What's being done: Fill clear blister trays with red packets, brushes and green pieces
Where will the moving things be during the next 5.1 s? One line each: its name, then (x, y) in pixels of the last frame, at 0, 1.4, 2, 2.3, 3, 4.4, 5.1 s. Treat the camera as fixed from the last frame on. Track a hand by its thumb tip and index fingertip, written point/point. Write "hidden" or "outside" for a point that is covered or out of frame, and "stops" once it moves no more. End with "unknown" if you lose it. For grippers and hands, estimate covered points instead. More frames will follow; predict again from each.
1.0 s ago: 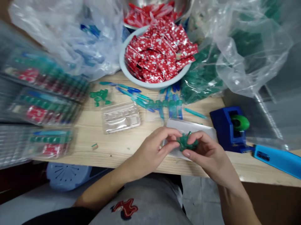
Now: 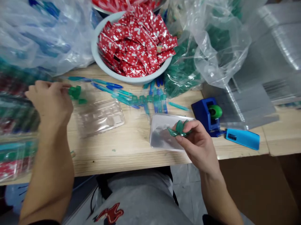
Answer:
bunch of green plastic pieces: (179, 130) (172, 130) (186, 125) (187, 132) (188, 137) (195, 138) (193, 156)
green plastic piece: hidden hidden hidden hidden (177, 137) hidden (174, 127)
left hand: (76, 84)/(70, 89) (158, 125)/(159, 126) (162, 127)/(163, 122) (175, 136)/(185, 126) (173, 137)/(178, 136) (184, 136)/(191, 134) (178, 151)/(181, 154)
right hand: (175, 137)/(183, 133) (164, 129)/(167, 129) (179, 129)/(184, 121) (179, 134)/(182, 128) (175, 141)/(175, 136) (189, 142)/(190, 130) (183, 160)/(184, 154)

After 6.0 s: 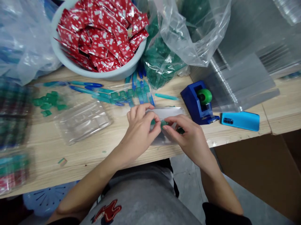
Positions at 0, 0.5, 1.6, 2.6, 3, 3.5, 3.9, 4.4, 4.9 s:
bunch of green plastic pieces: (179, 130) (176, 124) (171, 121) stops
green plastic piece: hidden hidden hidden hidden hidden hidden (171, 107) (186, 114) (179, 120)
left hand: (157, 121)/(157, 123) (154, 115)/(159, 111) (160, 118)/(165, 114) (156, 122)/(160, 117) (151, 127)/(159, 122) (135, 127)/(143, 124) (161, 124)/(156, 107) (154, 119)/(164, 114) (151, 130)/(156, 128)
right hand: (164, 126)/(162, 123) (166, 122)/(160, 116) (176, 124)/(173, 119) (170, 122)/(170, 123) outside/(187, 31) (184, 11)/(181, 33) (169, 110)/(174, 107) (190, 120)/(181, 113) (182, 124)/(176, 122)

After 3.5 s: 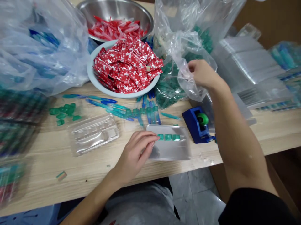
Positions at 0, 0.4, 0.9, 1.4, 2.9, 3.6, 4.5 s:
clear blister lid: (167, 142) (167, 142) (167, 142) (167, 142) (168, 142) (159, 143) (159, 143)
stack of clear blister lids: (167, 144) (167, 144) (167, 144) (167, 144) (168, 144) (156, 146) (156, 146)
clear blister tray: (94, 134) (94, 134) (94, 134) (94, 134) (94, 134) (94, 134) (88, 134)
green plastic piece: hidden (181, 128) (189, 134) (183, 138) stops
left hand: (151, 142)/(159, 140) (181, 142)/(177, 129) (168, 136)/(177, 133) (161, 146)/(166, 144) (168, 155)/(166, 160) (112, 140)/(111, 145) (107, 138)/(111, 140)
right hand: (190, 67)/(186, 76) (184, 132)/(189, 130) (195, 139)/(188, 133) (186, 142)/(181, 140) (191, 149)/(191, 140) (117, 153)/(116, 141) (132, 148)/(126, 153)

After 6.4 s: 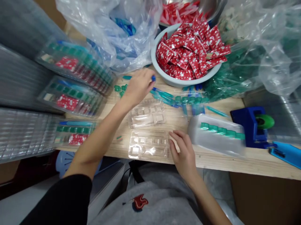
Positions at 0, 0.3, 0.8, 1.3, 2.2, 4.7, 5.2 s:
blue and teal brush: (150, 79) (145, 131) (152, 132) stops
red and white packet: hidden hidden hidden (195, 53) (153, 149) (155, 148) (155, 148)
left hand: (156, 83)/(157, 82) (139, 131)/(139, 127) (140, 136)/(144, 134) (142, 134)/(146, 132) (145, 144)/(149, 141) (156, 122)/(156, 123) unknown
right hand: (172, 140)/(168, 132) (162, 136)/(158, 128) (169, 118)/(163, 114) (196, 57)/(191, 58) (162, 146)/(160, 151) unknown

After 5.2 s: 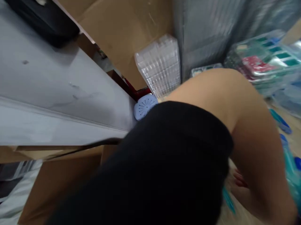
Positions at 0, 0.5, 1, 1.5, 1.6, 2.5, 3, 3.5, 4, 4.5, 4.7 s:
clear blister tray: (237, 170) (237, 170) (240, 172) (245, 130) (230, 126) (208, 134) (207, 133) (211, 133) stops
bunch of small striped packets: hidden outside outside outside (258, 224) outside outside outside outside outside outside

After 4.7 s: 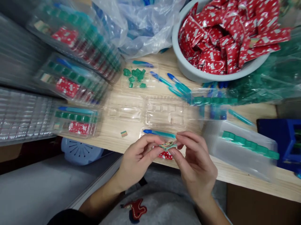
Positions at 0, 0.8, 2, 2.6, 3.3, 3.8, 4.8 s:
clear blister lid: (245, 151) (245, 151) (245, 151) (245, 151) (245, 151) (245, 151) (253, 159)
bunch of small striped packets: (168, 146) (159, 146) (141, 164) (144, 150) hidden hidden hidden
small beige and green packet: (124, 134) (123, 133) (139, 163) hidden hidden hidden hidden
bunch of green plastic pieces: (261, 150) (261, 150) (261, 150) (261, 150) (261, 150) (261, 150) (270, 156)
green plastic piece: (229, 136) (229, 136) (229, 136) (229, 136) (229, 136) (229, 136) (218, 136)
green plastic piece: (240, 141) (240, 141) (240, 141) (240, 141) (240, 141) (240, 141) (233, 142)
green plastic piece: (251, 146) (251, 146) (251, 146) (251, 146) (251, 146) (251, 146) (261, 153)
green plastic piece: (272, 155) (272, 155) (272, 155) (272, 155) (272, 155) (272, 155) (284, 161)
left hand: (163, 146)/(164, 145) (119, 136)/(121, 131) (137, 165)/(139, 161) (141, 152)/(142, 150) (179, 125)/(186, 121) (223, 141)/(218, 139) (261, 181)/(245, 177)
right hand: (171, 149)/(176, 136) (158, 146)/(161, 142) (145, 167)/(144, 164) (162, 156)/(158, 150) (173, 172)/(171, 172) (206, 192)/(203, 181) (250, 178)/(274, 170)

